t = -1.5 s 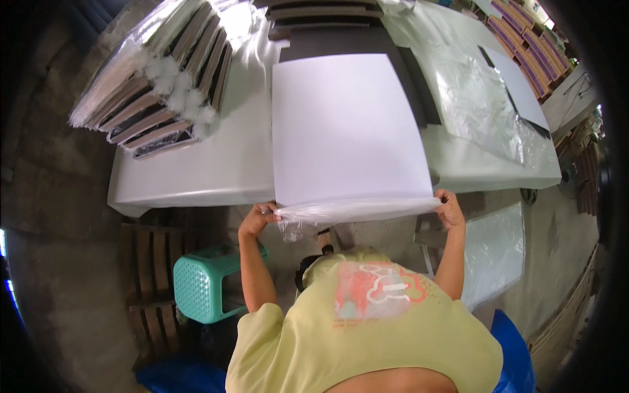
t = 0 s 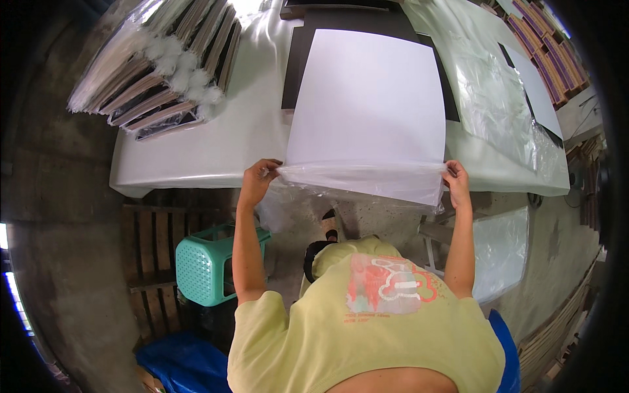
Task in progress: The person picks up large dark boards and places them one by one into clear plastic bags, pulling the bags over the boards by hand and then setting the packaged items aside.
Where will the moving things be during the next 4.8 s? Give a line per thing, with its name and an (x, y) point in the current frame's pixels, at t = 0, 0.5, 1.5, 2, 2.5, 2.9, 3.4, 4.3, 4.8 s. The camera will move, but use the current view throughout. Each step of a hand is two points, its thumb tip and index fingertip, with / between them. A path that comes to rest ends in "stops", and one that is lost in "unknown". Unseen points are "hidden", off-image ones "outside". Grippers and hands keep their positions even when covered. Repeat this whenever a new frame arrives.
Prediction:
large board, white on one side and black on the other: (367, 116) (376, 114) (372, 142) (385, 149) (408, 195) (454, 212) (497, 264) (565, 264) (494, 258)
large clear plastic bag: (362, 183) (373, 164) (366, 199) (378, 205) (402, 206) (444, 230) (494, 265) (564, 264) (494, 258)
crumpled clear plastic piece: (277, 209) (284, 197) (248, 209) (285, 209) (306, 211) (347, 209) (450, 220) (557, 217) (501, 201)
left hand: (279, 172)/(278, 166) (296, 135)/(293, 130) (294, 174)/(291, 167) (309, 185)/(309, 170) (310, 183)/(307, 169) (352, 165)/(354, 153) (484, 168)/(497, 153) (588, 200)/(588, 197) (463, 213)/(464, 210)
right hand: (443, 172)/(445, 166) (449, 164)/(449, 157) (444, 182)/(447, 178) (461, 196)/(465, 193) (475, 225)/(481, 219) (507, 271)/(516, 268) (513, 346)/(523, 344) (559, 342)/(560, 345) (456, 311)/(455, 312)

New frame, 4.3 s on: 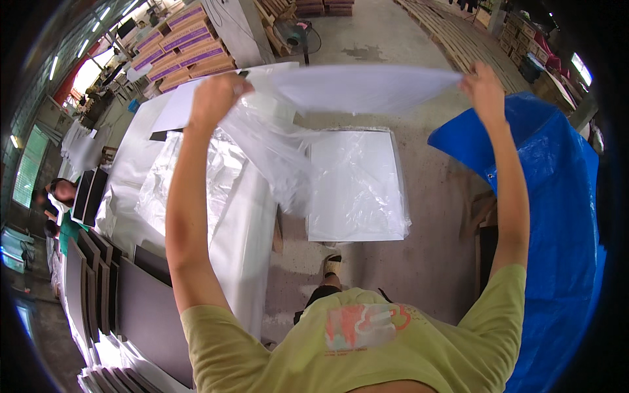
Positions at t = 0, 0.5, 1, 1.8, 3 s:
large board, white on one side and black on the other: (359, 88) (355, 184) stops
large clear plastic bag: (359, 90) (355, 184) stops
crumpled clear plastic piece: (272, 157) (290, 182) (295, 240) (245, 362) outside
left hand: (248, 90)/(246, 88) (296, 239)/(295, 235) (277, 252)/(287, 240) (247, 361)/(220, 356) outside
right hand: (465, 84)/(470, 81) (408, 236)/(408, 236) (361, 262)/(360, 248) (242, 361)/(237, 351) (195, 369)/(188, 358)

